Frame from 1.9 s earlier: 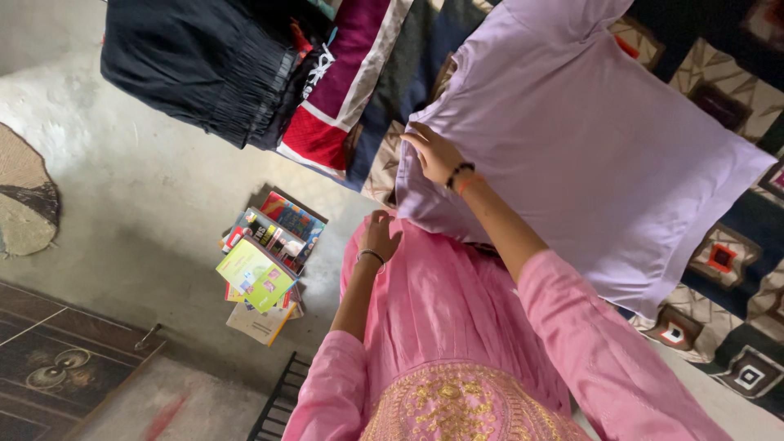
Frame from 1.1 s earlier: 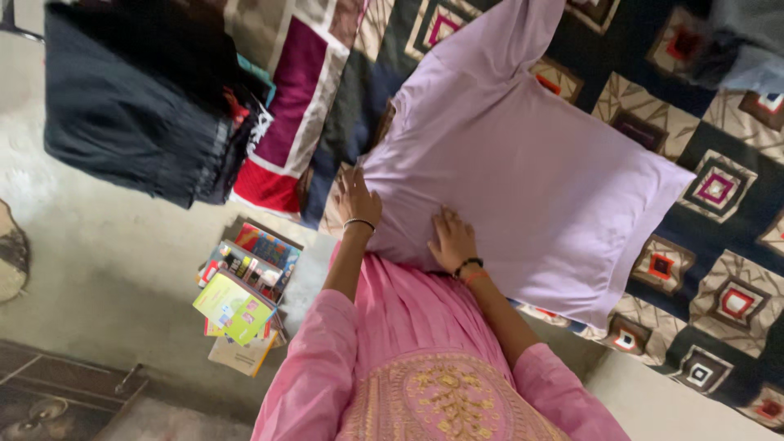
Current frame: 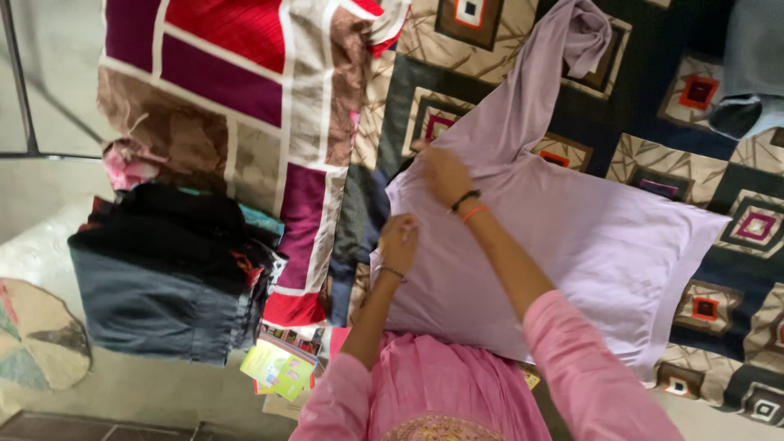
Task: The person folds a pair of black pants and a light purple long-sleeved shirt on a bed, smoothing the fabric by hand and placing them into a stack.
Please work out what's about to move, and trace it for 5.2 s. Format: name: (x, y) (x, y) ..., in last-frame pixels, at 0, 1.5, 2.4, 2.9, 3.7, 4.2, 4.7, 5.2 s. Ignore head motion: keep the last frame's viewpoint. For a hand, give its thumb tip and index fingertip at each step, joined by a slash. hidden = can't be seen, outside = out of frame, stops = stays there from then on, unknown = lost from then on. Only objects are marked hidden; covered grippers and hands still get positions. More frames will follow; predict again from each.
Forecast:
light purple long-sleeved shirt: (533, 251) (545, 258) (542, 294) (557, 301) (550, 273) (577, 289) (552, 281) (532, 281)
left hand: (415, 227)/(412, 217) (410, 171)/(418, 171) (413, 218)/(416, 178) (442, 244)/(448, 221) (441, 297)/(438, 282) (459, 319)/(450, 304) (541, 271)/(533, 258) (511, 244)/(514, 240)
right hand: (426, 161)/(418, 145) (479, 220)/(478, 215) (435, 316)/(430, 299) (503, 317)/(507, 298) (583, 347)/(582, 329) (633, 370)/(643, 353) (640, 304)/(647, 290) (719, 274)/(725, 262)

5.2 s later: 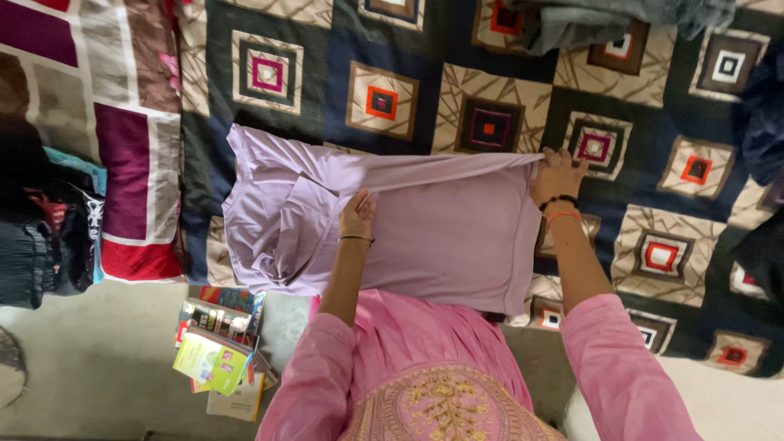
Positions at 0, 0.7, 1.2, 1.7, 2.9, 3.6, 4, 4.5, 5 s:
light purple long-sleeved shirt: (386, 224) (382, 227) (394, 229) (400, 217) (378, 234) (381, 226) (381, 216) (375, 204) (368, 197)
left hand: (358, 193)/(364, 191) (348, 211)/(352, 206) (374, 256)/(365, 238) (323, 257)/(297, 240) (270, 253)/(268, 240) (253, 236)/(252, 233) (240, 152)/(240, 144) (233, 131)/(239, 122) (222, 126)/(224, 95)
right hand: (539, 174)/(542, 163) (526, 246)/(534, 225) (492, 271)/(495, 250) (490, 281)/(490, 253) (305, 275)/(309, 267) (283, 285)/(286, 269) (297, 250)/(299, 238) (292, 219)/(288, 201) (293, 218)/(291, 202)

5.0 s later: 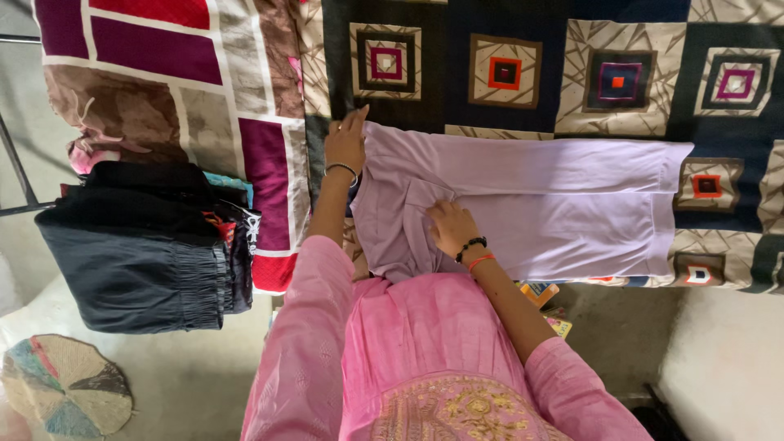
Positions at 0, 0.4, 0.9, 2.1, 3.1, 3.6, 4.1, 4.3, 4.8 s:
light purple long-sleeved shirt: (517, 206) (519, 217) (522, 220) (554, 213) (546, 206) (561, 208) (555, 211) (544, 207) (541, 211)
left hand: (360, 140)/(363, 109) (384, 141)/(388, 133) (396, 208)/(402, 199) (422, 179)/(419, 173) (460, 227)/(462, 219) (401, 177)/(398, 161) (398, 170)/(399, 167) (391, 168)/(391, 162) (435, 236)/(437, 207)
right hand: (432, 228)/(429, 212) (437, 227)/(435, 208) (448, 240)/(448, 228) (727, 180)/(717, 179) (684, 176)/(691, 169) (477, 245)/(465, 228) (467, 242)/(470, 226) (469, 247)/(469, 228) (471, 271)/(466, 244)

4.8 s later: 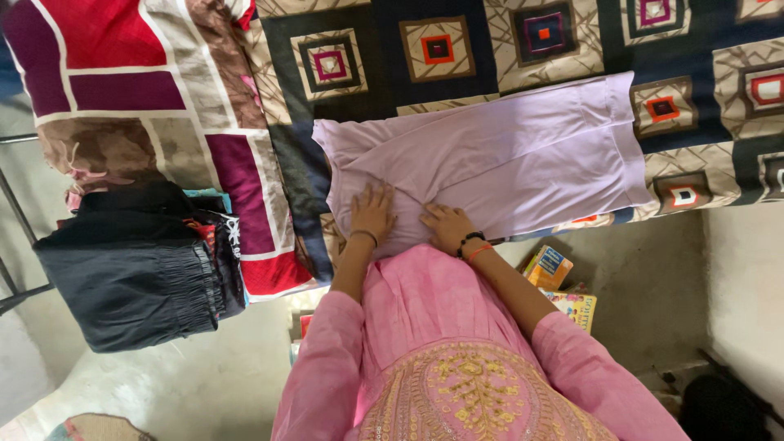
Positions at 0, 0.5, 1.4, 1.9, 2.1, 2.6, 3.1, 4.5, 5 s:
light purple long-sleeved shirt: (480, 167) (493, 164) (519, 164) (516, 169) (509, 172) (505, 197) (520, 210) (523, 152) (499, 101)
left hand: (394, 217)/(391, 190) (392, 236)/(389, 207) (413, 255)/(400, 246) (411, 244)/(412, 246) (405, 259)/(408, 259) (428, 302)/(425, 294) (438, 313)/(438, 302) (419, 212)/(396, 182) (382, 180)/(377, 169)
right hand: (432, 240)/(421, 216) (458, 250)/(453, 224) (466, 256)/(471, 235) (468, 248)/(467, 249) (444, 266)/(451, 271) (449, 295)/(447, 294) (446, 348)/(437, 328) (471, 180)/(462, 165) (431, 54)/(419, 37)

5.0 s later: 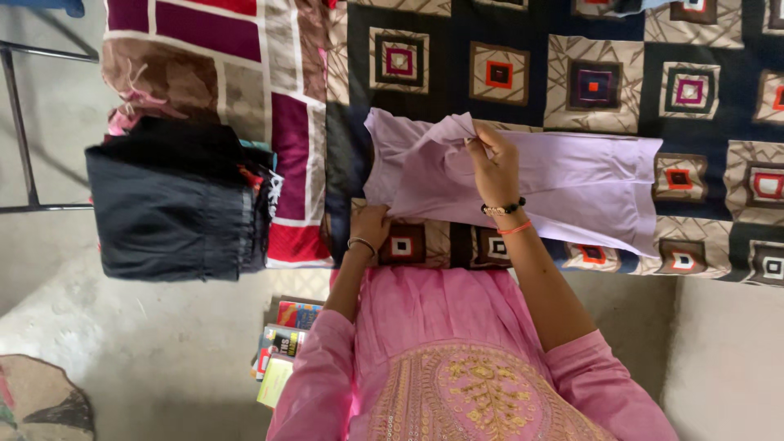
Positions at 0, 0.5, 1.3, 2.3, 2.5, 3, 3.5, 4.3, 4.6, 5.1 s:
light purple long-sleeved shirt: (512, 181) (516, 173) (488, 168) (458, 171) (459, 170) (459, 170) (471, 167) (482, 163) (478, 165) (490, 162)
left hand: (390, 220)/(387, 210) (385, 201)/(378, 204) (425, 195)/(431, 180) (405, 176)/(404, 169) (412, 181)/(407, 169) (470, 238)/(467, 206) (479, 245)/(480, 211) (381, 216)/(363, 210) (379, 206)/(374, 195) (385, 212)/(378, 190)
right hand: (469, 138)/(463, 122) (451, 140)/(448, 119) (539, 222)/(539, 197) (597, 200)/(605, 196) (594, 178)/(602, 176) (585, 200)/(583, 207) (583, 205)/(603, 183) (507, 211)/(513, 199) (451, 188)/(446, 169) (444, 129)/(436, 109)

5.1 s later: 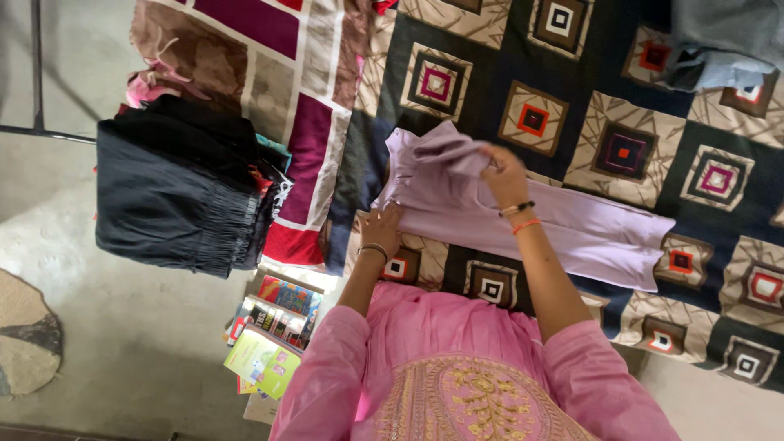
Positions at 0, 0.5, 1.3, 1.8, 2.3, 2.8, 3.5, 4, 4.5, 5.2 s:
light purple long-sleeved shirt: (521, 218) (517, 218) (533, 231) (518, 236) (500, 227) (503, 231) (493, 228) (503, 224) (498, 222) (502, 217)
left hand: (398, 234)/(397, 209) (392, 221)/(394, 195) (469, 229)/(480, 203) (479, 271)/(481, 249) (484, 283)/(486, 259) (467, 272)/(463, 242) (436, 252)/(423, 235) (406, 219)/(399, 216) (401, 219)/(403, 224) (404, 216)/(397, 216)
right hand: (485, 171)/(482, 149) (548, 182)/(551, 161) (669, 300)/(651, 278) (662, 292)/(651, 289) (628, 286)/(645, 274) (665, 290)/(672, 289) (614, 273)/(636, 259) (503, 210)/(496, 199) (470, 182)/(474, 183) (479, 184)/(475, 176)

